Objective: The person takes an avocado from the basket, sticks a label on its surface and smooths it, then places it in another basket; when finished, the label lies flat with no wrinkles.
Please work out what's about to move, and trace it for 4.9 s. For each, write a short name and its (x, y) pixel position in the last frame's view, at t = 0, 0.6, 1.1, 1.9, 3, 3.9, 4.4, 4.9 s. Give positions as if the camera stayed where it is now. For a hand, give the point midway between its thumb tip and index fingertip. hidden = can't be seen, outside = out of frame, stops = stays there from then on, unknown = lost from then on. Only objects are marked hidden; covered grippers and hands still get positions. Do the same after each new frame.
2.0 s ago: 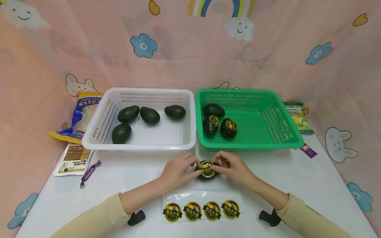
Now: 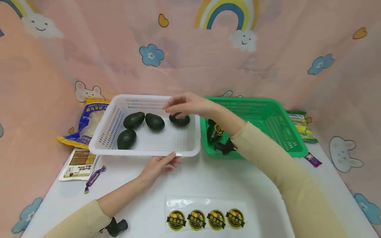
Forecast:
dark green avocado: (179, 119) (174, 126) (167, 131) (208, 182) (209, 180) (210, 173) stops
round black and yellow label: (235, 218) (235, 218) (235, 218) (235, 218) (235, 217) (214, 206) (204, 201) (208, 179)
round black and yellow label: (216, 219) (216, 219) (216, 219) (216, 219) hidden (198, 209) (188, 202) (186, 219)
glossy white label backing sheet: (206, 214) (206, 214) (206, 214) (206, 214) (206, 212) (186, 205) (175, 199) (176, 216)
left hand: (178, 157) (178, 157) (178, 157) (178, 158) (231, 232) (209, 208) (199, 202) (204, 180)
right hand: (168, 112) (172, 123) (164, 129) (205, 183) (205, 180) (209, 177) (207, 195) (213, 177)

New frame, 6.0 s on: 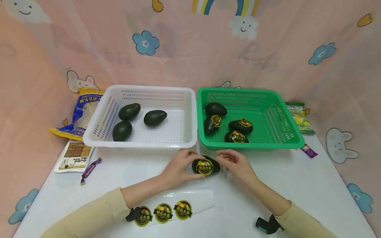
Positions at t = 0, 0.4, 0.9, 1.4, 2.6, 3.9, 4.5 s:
dark green avocado: (206, 166) (213, 175) (222, 138) stops
dark green avocado: (155, 118) (155, 118) (155, 118) (155, 118) (157, 122) (211, 175) (209, 173)
round black and yellow label: (204, 167) (210, 175) (225, 140) stops
round black and yellow label: (183, 210) (183, 210) (183, 210) (183, 210) (183, 210) (183, 208) (194, 200)
round black and yellow label: (163, 213) (163, 213) (163, 213) (163, 213) (163, 213) (162, 212) (172, 204)
round black and yellow label: (142, 216) (142, 216) (142, 216) (142, 216) (142, 216) (141, 215) (146, 209)
left hand: (206, 168) (216, 174) (231, 141) (171, 151) (169, 151) (180, 203) (192, 190)
right hand: (217, 157) (222, 148) (223, 150) (178, 133) (156, 122) (204, 174) (197, 197)

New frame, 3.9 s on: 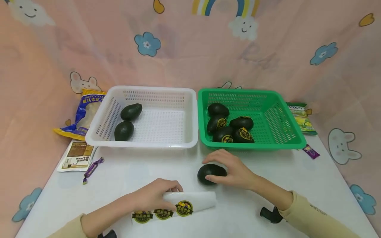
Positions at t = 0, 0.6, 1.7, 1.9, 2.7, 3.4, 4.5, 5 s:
dark green avocado: (212, 175) (209, 173) (209, 173) (210, 174) (212, 173) (235, 123) (233, 120) (233, 120)
round black and yellow label: (184, 208) (194, 200) (210, 171) (212, 173) (210, 172) (238, 123) (234, 115) (234, 115)
round black and yellow label: (163, 212) (173, 204) (172, 214) stops
round black and yellow label: (142, 215) (147, 209) (152, 215) stops
glossy white label backing sheet: (174, 206) (176, 201) (184, 208) stops
left hand: (181, 203) (193, 189) (205, 172) (206, 178) (216, 175) (241, 120) (163, 151) (163, 152)
right hand: (205, 174) (197, 197) (219, 172) (220, 173) (224, 152) (225, 149) (135, 101) (131, 117)

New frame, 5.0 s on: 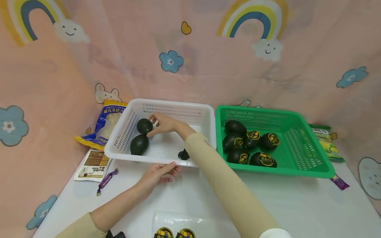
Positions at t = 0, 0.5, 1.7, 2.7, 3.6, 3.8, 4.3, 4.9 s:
dark green avocado: (145, 126) (152, 131) (224, 195) (222, 194) (222, 194) (223, 193) (224, 189) (221, 190)
round black and yellow label: (185, 235) (185, 235) (185, 235) (210, 225) (222, 194) (220, 195) (223, 191) (218, 191)
round black and yellow label: (163, 234) (163, 234) (163, 234) (181, 224) outside stops
glossy white label backing sheet: (196, 227) (196, 227) (196, 227) (217, 224) outside stops
left hand: (179, 167) (178, 167) (185, 224) (203, 221) (217, 196) (214, 198) (225, 191) (221, 192)
right hand: (148, 129) (148, 132) (218, 196) (218, 216) (231, 194) (231, 196) (231, 195) (226, 187)

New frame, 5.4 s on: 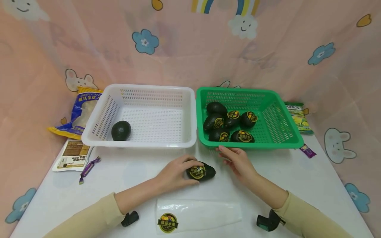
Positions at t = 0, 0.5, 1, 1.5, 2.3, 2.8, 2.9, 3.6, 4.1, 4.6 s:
dark green avocado: (201, 172) (231, 129) (255, 132) stops
dark green avocado: (121, 131) (121, 131) (121, 131) (121, 131) (119, 132) (114, 135) (115, 136) (140, 112) (199, 175) (202, 177)
round black and yellow label: (198, 171) (229, 128) hidden hidden hidden hidden hidden hidden (261, 127) (261, 127)
left hand: (202, 175) (233, 133) (200, 169) (155, 149) (154, 151) (154, 151) (154, 151) (155, 151) (155, 150) (172, 196)
right hand: (217, 148) (220, 149) (209, 156) (142, 112) (117, 130) (111, 134) (112, 135) (136, 114) (195, 175) (198, 176)

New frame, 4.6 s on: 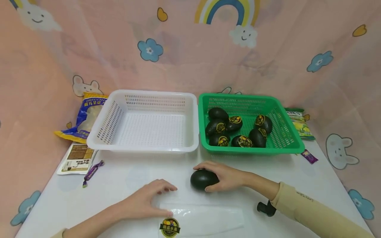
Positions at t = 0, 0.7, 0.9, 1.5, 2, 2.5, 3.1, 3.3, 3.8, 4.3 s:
dark green avocado: (205, 180) (204, 182) (199, 188) stops
round black and yellow label: (170, 227) (174, 216) (182, 210) (184, 203) (182, 202) (188, 196) (198, 185) (198, 176) (200, 187) (198, 189)
glossy white label backing sheet: (201, 221) (203, 218) (210, 219) (212, 217) (211, 218) (211, 216) (212, 220) stops
left hand: (175, 199) (176, 213) (181, 208) (184, 199) (182, 198) (180, 204) (192, 182) (191, 177) (193, 191) (194, 188)
right hand: (200, 180) (196, 181) (193, 197) (194, 199) (192, 198) (193, 191) (202, 178) (205, 173) (209, 184) (202, 188)

